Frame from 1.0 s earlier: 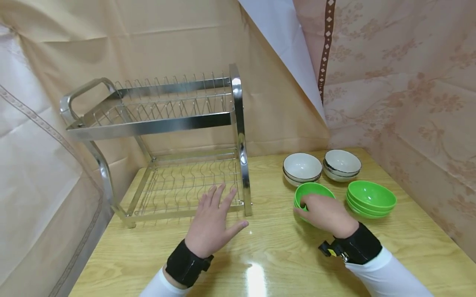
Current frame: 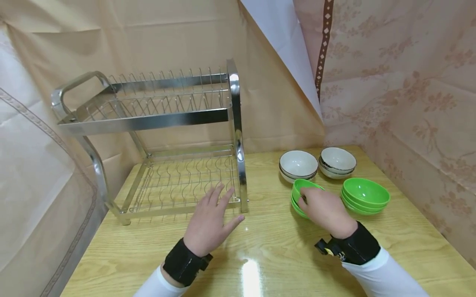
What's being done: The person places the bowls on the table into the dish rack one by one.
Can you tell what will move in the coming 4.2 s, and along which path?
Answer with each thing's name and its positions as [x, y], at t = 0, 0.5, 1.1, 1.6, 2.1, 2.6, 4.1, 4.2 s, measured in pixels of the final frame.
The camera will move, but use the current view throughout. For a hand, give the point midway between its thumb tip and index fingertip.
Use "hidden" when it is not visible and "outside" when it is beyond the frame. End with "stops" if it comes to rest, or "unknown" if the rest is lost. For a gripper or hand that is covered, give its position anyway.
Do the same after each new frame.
green plastic bowl: [307, 191] [291, 183] [253, 207] [250, 207] [213, 195] [204, 172] [221, 155] [222, 155]
left hand: [239, 202] [236, 196] [240, 198] [236, 200] [200, 196] [198, 171] [219, 154] [219, 154]
right hand: [304, 203] [290, 199] [261, 232] [257, 233] [243, 231] [214, 232] [218, 229] [219, 229]

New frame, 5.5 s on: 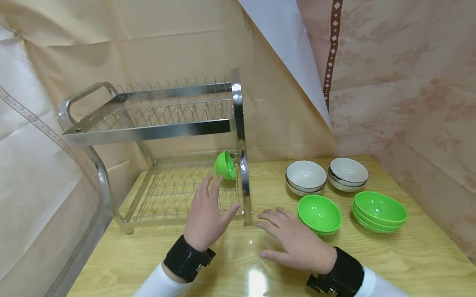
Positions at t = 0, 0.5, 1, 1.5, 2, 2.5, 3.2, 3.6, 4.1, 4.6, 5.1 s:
green plastic bowl: [319, 213] [319, 213] [319, 213] [318, 209] [318, 210] [317, 202] [270, 215] [257, 220] [254, 220] [210, 202] [191, 180]
left hand: [231, 189] [249, 212] [247, 212] [247, 213] [246, 213] [239, 203] [242, 206] [244, 208] [239, 208] [199, 199] [187, 176]
right hand: [257, 237] [290, 223] [304, 217] [307, 229] [310, 229] [309, 220] [267, 241] [254, 247] [251, 248] [231, 242] [202, 256]

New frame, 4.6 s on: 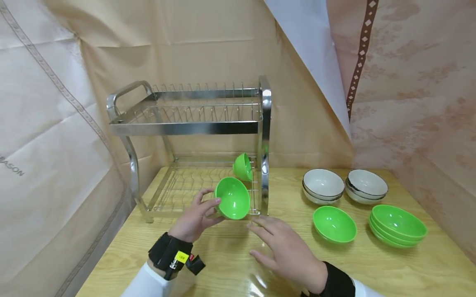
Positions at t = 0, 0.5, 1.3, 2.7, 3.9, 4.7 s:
green plastic bowl: [232, 198] [214, 176] [220, 168] [227, 167] stops
left hand: [220, 195] [209, 173] [221, 165] [224, 163] [272, 226] [272, 231]
right hand: [249, 239] [220, 249] [226, 249] [230, 247] [305, 230] [321, 234]

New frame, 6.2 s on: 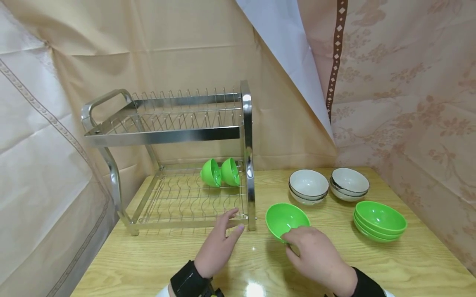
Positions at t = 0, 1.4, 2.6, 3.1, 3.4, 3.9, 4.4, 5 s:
green plastic bowl: [287, 222] [237, 216] [185, 177] [189, 173] stops
left hand: [242, 215] [225, 209] [184, 173] [189, 170] [191, 169] [189, 170] [188, 170] [207, 174]
right hand: [284, 245] [242, 241] [204, 249] [207, 247] [207, 248] [208, 248] [208, 249] [239, 249]

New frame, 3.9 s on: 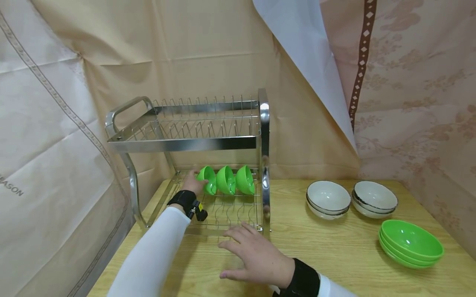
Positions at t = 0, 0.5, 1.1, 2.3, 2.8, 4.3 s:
left hand: [203, 175] [202, 176] [221, 182] [278, 245] stops
right hand: [220, 260] [220, 261] [253, 263] [310, 235] [313, 209] [322, 207]

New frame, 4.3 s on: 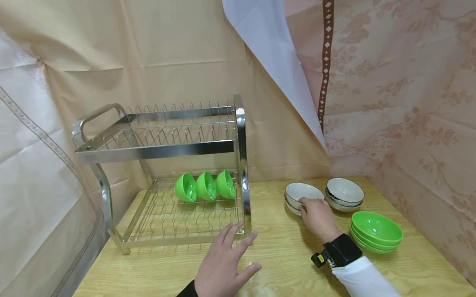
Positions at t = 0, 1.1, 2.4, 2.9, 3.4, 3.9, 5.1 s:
white bowl with dark rim: [303, 196] [272, 218] [228, 245] [174, 220] [162, 196] [163, 187] [168, 185]
left hand: [260, 248] [240, 228] [211, 238] [163, 218] [158, 194] [163, 186] [164, 178]
right hand: [300, 205] [276, 239] [246, 265] [223, 267] [213, 273] stops

